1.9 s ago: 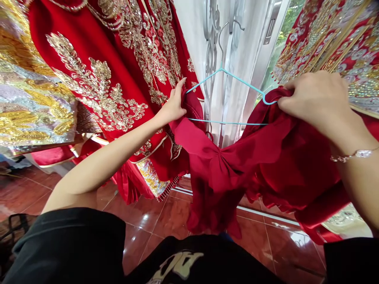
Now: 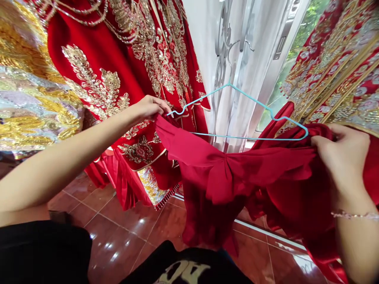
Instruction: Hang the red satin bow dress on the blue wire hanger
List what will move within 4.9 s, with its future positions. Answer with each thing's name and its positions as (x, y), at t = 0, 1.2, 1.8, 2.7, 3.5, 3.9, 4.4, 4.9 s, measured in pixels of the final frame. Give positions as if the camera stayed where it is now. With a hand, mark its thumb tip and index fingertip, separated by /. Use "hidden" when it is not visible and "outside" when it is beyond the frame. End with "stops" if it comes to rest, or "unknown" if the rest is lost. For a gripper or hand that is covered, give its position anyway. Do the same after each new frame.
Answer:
red satin bow dress: (224, 177) (228, 216) (232, 212) (226, 220) (217, 221) (207, 225) (214, 218) (221, 198)
left hand: (162, 115)/(172, 115) (179, 179)/(179, 177) (209, 183)/(216, 176) (230, 197)/(221, 196) (228, 178)/(221, 180) (216, 172)/(221, 180) (197, 167)/(201, 175) (158, 144)/(162, 132)
right hand: (311, 142)/(315, 143) (282, 192)/(290, 195) (260, 180)/(268, 176) (244, 192)/(250, 179) (252, 197)/(243, 185) (226, 193)/(217, 188) (261, 185)/(247, 169) (333, 137)/(328, 111)

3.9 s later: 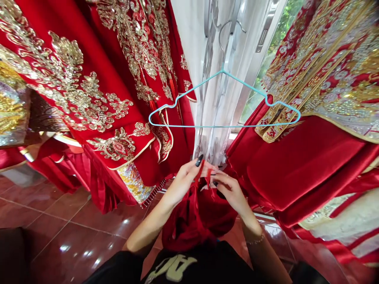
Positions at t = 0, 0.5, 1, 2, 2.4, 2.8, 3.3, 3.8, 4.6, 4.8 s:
red satin bow dress: (200, 215) (206, 207) (212, 187) (211, 179) (200, 185) (191, 182) (201, 183) (204, 181) stops
blue wire hanger: (224, 102) (224, 102) (224, 102) (221, 102) (222, 102) (216, 101) (217, 103) (221, 101) stops
left hand: (208, 162)/(212, 170) (187, 158)/(191, 167) (141, 136)/(145, 122) (149, 106)/(158, 110) (154, 107)/(161, 114) (145, 82)/(155, 96) (149, 54)/(145, 70) (170, 184)/(171, 188) (149, 158)/(149, 144) (144, 150)/(134, 139)
right hand: (215, 182)/(207, 178) (248, 171)/(234, 158) (305, 125)/(302, 102) (279, 109)/(278, 100) (275, 103)/(276, 92) (258, 118)/(266, 118) (256, 119)/(261, 119) (269, 170)/(265, 160) (256, 169)/(253, 167) (265, 168)/(259, 166)

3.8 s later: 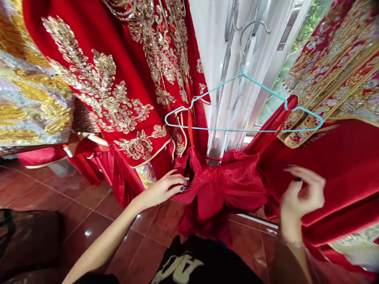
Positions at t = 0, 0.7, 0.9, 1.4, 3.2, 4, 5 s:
red satin bow dress: (218, 185) (217, 186) (217, 184) (213, 188) (228, 176) (217, 174) (220, 177)
left hand: (184, 186)/(185, 190) (165, 159)/(166, 145) (161, 151)/(153, 140) unknown
right hand: (293, 179)/(288, 167) (274, 176)/(271, 173) (285, 176)/(278, 173) (271, 191)/(276, 184) (290, 111)/(364, 42) (279, 115)/(277, 115) (311, 131)/(326, 115)

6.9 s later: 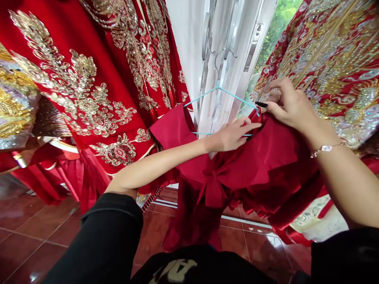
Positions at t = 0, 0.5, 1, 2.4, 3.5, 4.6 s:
red satin bow dress: (213, 175) (211, 176) (206, 171) (211, 178) (211, 176) (202, 162)
left hand: (244, 137)/(263, 128) (236, 150)/(256, 141) (175, 114)/(184, 103) (186, 123)/(187, 97) (163, 118)/(177, 104) (146, 115)/(156, 114)
right hand: (258, 102)/(259, 92) (231, 104)/(234, 95) (256, 119)/(259, 108) (236, 128)/(243, 104) (257, 119)/(259, 122) (277, 116)/(276, 120)

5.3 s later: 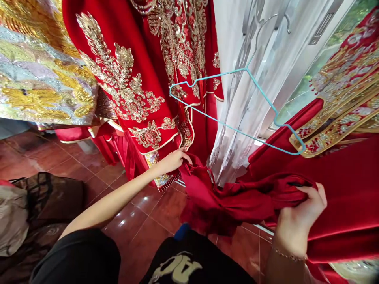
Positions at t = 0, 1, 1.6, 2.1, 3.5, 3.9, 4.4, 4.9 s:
red satin bow dress: (228, 201) (227, 208) (226, 218) (220, 215) (237, 210) (225, 197) (212, 190) (211, 184)
blue wire hanger: (240, 104) (240, 104) (240, 104) (240, 104) (240, 104) (243, 103) (253, 105) (252, 104)
left hand: (180, 161)/(193, 163) (188, 164)/(189, 167) (240, 194)/(237, 189) (245, 190)/(234, 190) (191, 181)/(195, 167) (189, 187)/(196, 180) (182, 132)/(159, 97) (191, 100)/(192, 65)
right hand: (289, 185)/(293, 193) (290, 198)/(297, 205) (259, 189)/(266, 188) (251, 187)/(256, 186) (325, 151)/(325, 141) (280, 125)/(283, 126) (313, 106)/(327, 111) (309, 105)/(321, 110)

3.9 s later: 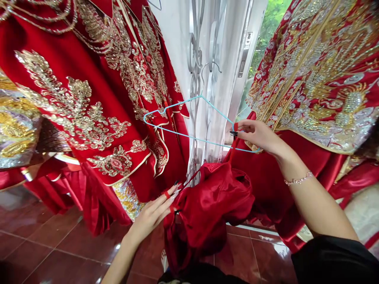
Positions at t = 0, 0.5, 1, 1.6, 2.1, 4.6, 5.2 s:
red satin bow dress: (207, 207) (193, 203) (191, 197) (192, 196) (200, 196) (204, 189) (207, 191)
blue wire hanger: (200, 121) (209, 121) (210, 120) (208, 121) stops
left hand: (169, 208)/(174, 197) (153, 153)/(124, 123) (158, 122)/(155, 93) (172, 128)/(178, 92) (142, 114)/(143, 120) (165, 121)/(166, 107) (157, 141)/(154, 122)
right hand: (232, 133)/(234, 134) (248, 118)/(256, 120) (246, 117)/(254, 119) (243, 120)/(251, 124) (249, 129)/(252, 116) (275, 120)/(265, 113) (261, 140)/(250, 125)

